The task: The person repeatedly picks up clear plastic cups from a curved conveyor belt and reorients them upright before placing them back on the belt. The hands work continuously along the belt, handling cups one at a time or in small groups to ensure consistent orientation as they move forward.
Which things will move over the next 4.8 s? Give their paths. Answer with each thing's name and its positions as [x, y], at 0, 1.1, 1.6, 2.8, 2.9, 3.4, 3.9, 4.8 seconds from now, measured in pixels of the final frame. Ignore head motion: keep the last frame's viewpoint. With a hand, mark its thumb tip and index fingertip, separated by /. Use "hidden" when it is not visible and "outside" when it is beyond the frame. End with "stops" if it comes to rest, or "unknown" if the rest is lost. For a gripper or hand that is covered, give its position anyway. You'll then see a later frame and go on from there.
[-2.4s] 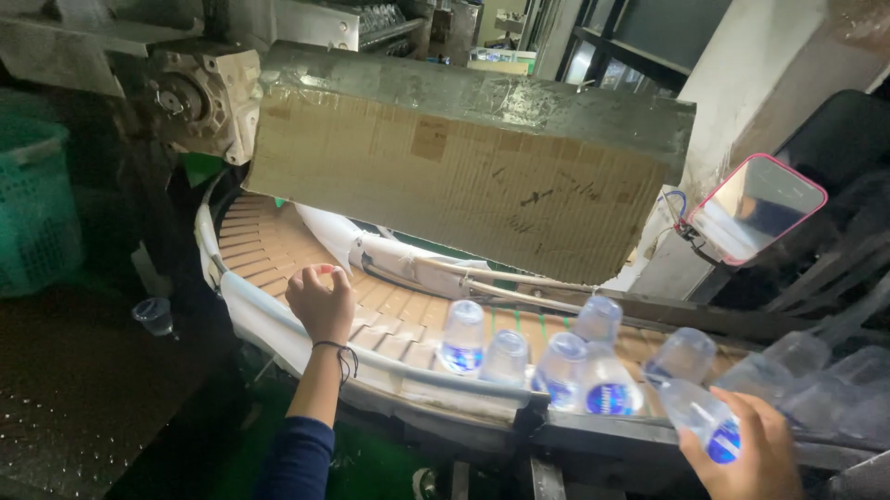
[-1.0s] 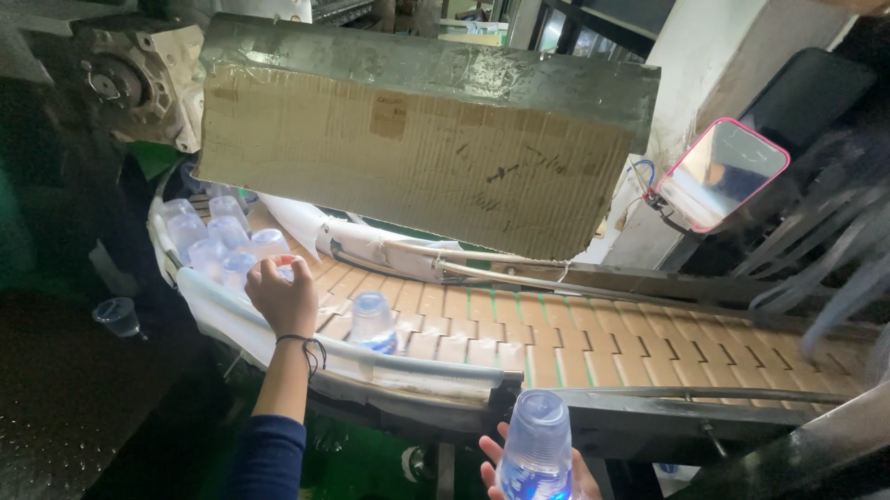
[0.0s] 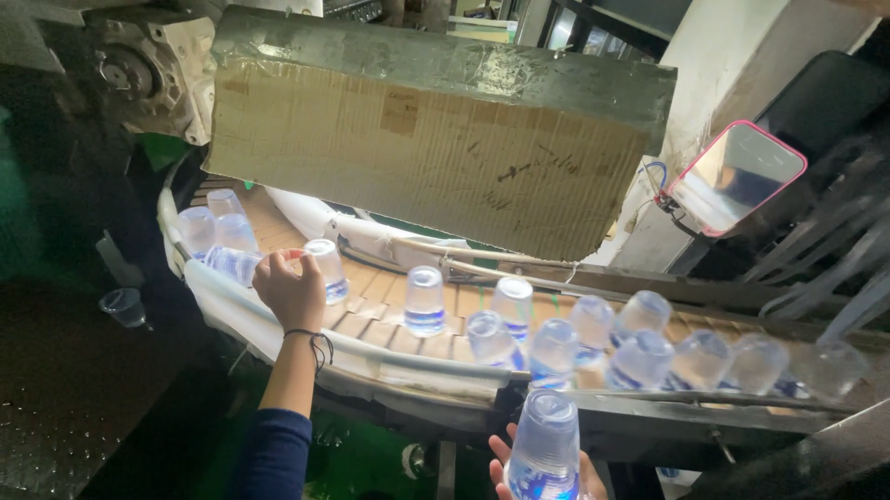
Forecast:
clear plastic cup with blue lid: [545, 447] [673, 321] hidden hidden hidden hidden hidden hidden
clear plastic cup with blue lid: hidden [603, 364] [771, 333] hidden hidden hidden hidden hidden
right hand: [565, 424]/[507, 431] [666, 339]/[673, 343] [746, 315]/[804, 307] [654, 334]/[668, 316] [663, 331]/[674, 319] [651, 337]/[665, 320] [605, 377]/[625, 329] [639, 340]/[656, 307]

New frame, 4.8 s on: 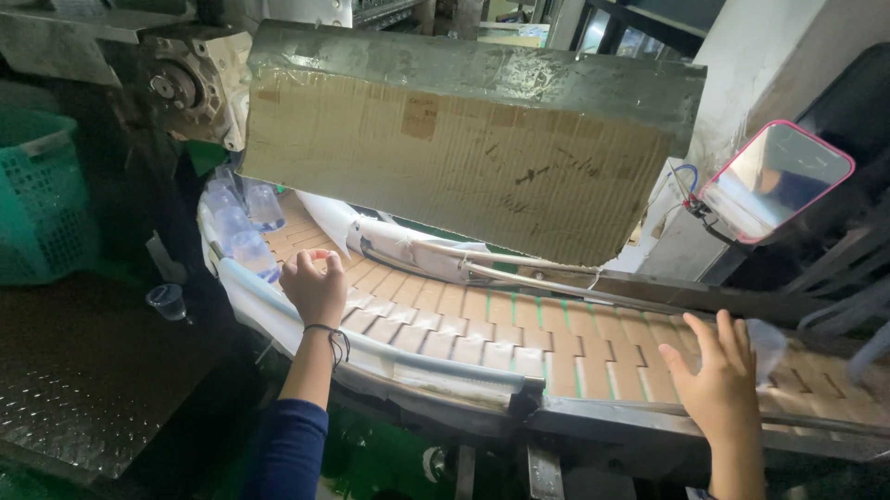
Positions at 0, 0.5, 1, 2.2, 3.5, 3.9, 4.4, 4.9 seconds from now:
clear plastic cup with blue lid: hidden hidden hidden outside [536, 462] [538, 461] [534, 451] [529, 457]
left hand: [328, 258]/[328, 260] [282, 259]/[285, 258] [297, 256]/[292, 257] [307, 253]/[298, 254] stops
right hand: [666, 351]/[687, 317] [613, 343]/[615, 322] [545, 358]/[567, 316] [670, 449]/[665, 468] [556, 450]/[500, 459] [555, 450]/[501, 459] [542, 453]/[499, 454] [541, 452]/[495, 455]

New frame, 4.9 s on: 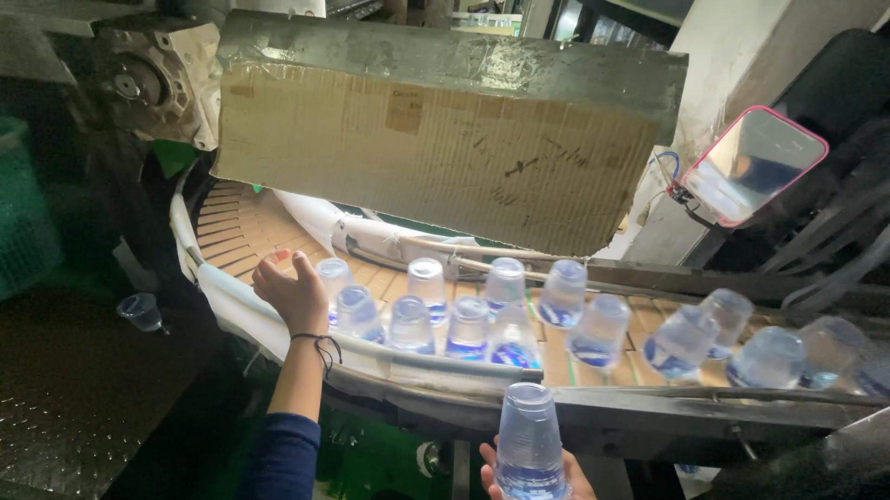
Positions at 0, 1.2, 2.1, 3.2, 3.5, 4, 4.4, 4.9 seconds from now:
right hand: [541, 438]/[496, 444] [676, 318]/[698, 294] [650, 326]/[648, 310] [677, 320]/[678, 311] [629, 349]/[655, 309] [720, 328]/[697, 309] [664, 329]/[669, 315] [648, 337]/[651, 319]

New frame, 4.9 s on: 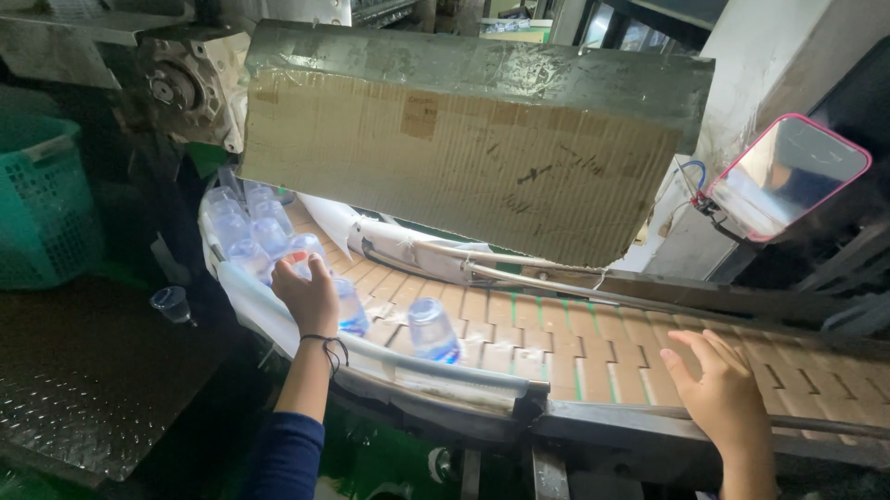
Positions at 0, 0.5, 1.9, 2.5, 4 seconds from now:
left hand: [310, 259]/[306, 258] [311, 261]/[307, 259] [312, 260]/[307, 260] [292, 277]/[279, 269] [346, 292]/[330, 278]
right hand: [668, 359]/[672, 340] [694, 349]/[684, 335] [641, 372]/[666, 334] [669, 350]/[680, 332] [681, 346]/[690, 335]

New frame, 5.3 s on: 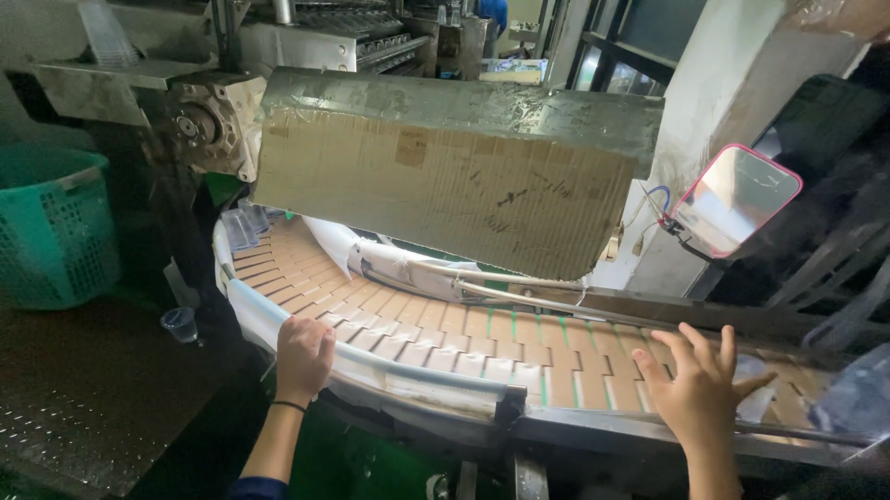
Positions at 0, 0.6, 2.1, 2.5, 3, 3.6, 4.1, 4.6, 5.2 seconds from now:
clear plastic cup with blue lid: hidden hidden [551, 372] [736, 353] [615, 387] [707, 352] hidden hidden hidden
left hand: [328, 328]/[330, 341] [333, 318]/[330, 313] [421, 369]/[420, 358] [426, 386]/[414, 369] [426, 387]/[415, 368] [384, 341]/[380, 325] [426, 335]/[418, 316] [315, 295]/[298, 283] [399, 363]/[403, 363]
right hand: [639, 357]/[653, 343] [622, 367]/[634, 352] [598, 339]/[600, 332] [725, 363]/[747, 340] [634, 380]/[644, 338] [610, 359]/[611, 347] [622, 360]/[620, 352] [636, 354]/[634, 346] [617, 364]/[649, 345]

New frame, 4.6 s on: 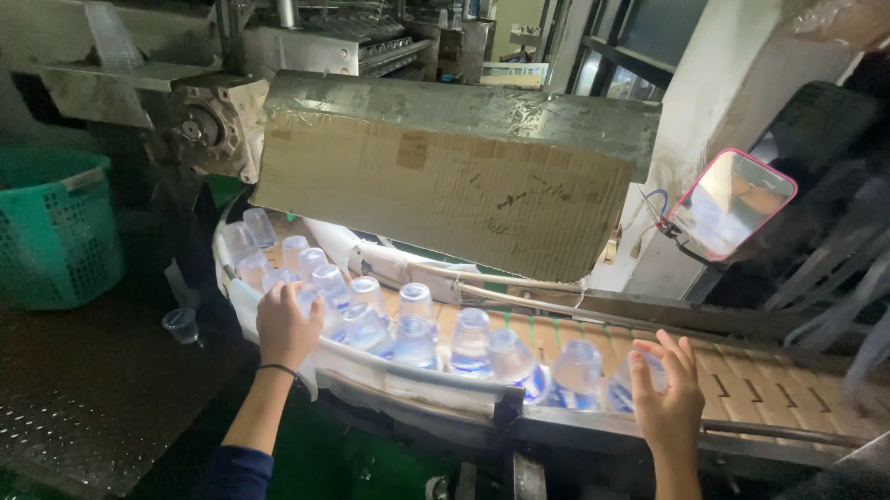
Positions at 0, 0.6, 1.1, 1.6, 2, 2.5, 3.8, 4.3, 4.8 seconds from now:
clear plastic cup with blue lid: hidden hidden [592, 385] [566, 431] [547, 465] [600, 423] hidden hidden hidden
left hand: [318, 297]/[301, 285] [401, 365]/[405, 364] stops
right hand: [637, 357]/[634, 349] [617, 367]/[650, 348] [581, 406]/[601, 364] unknown

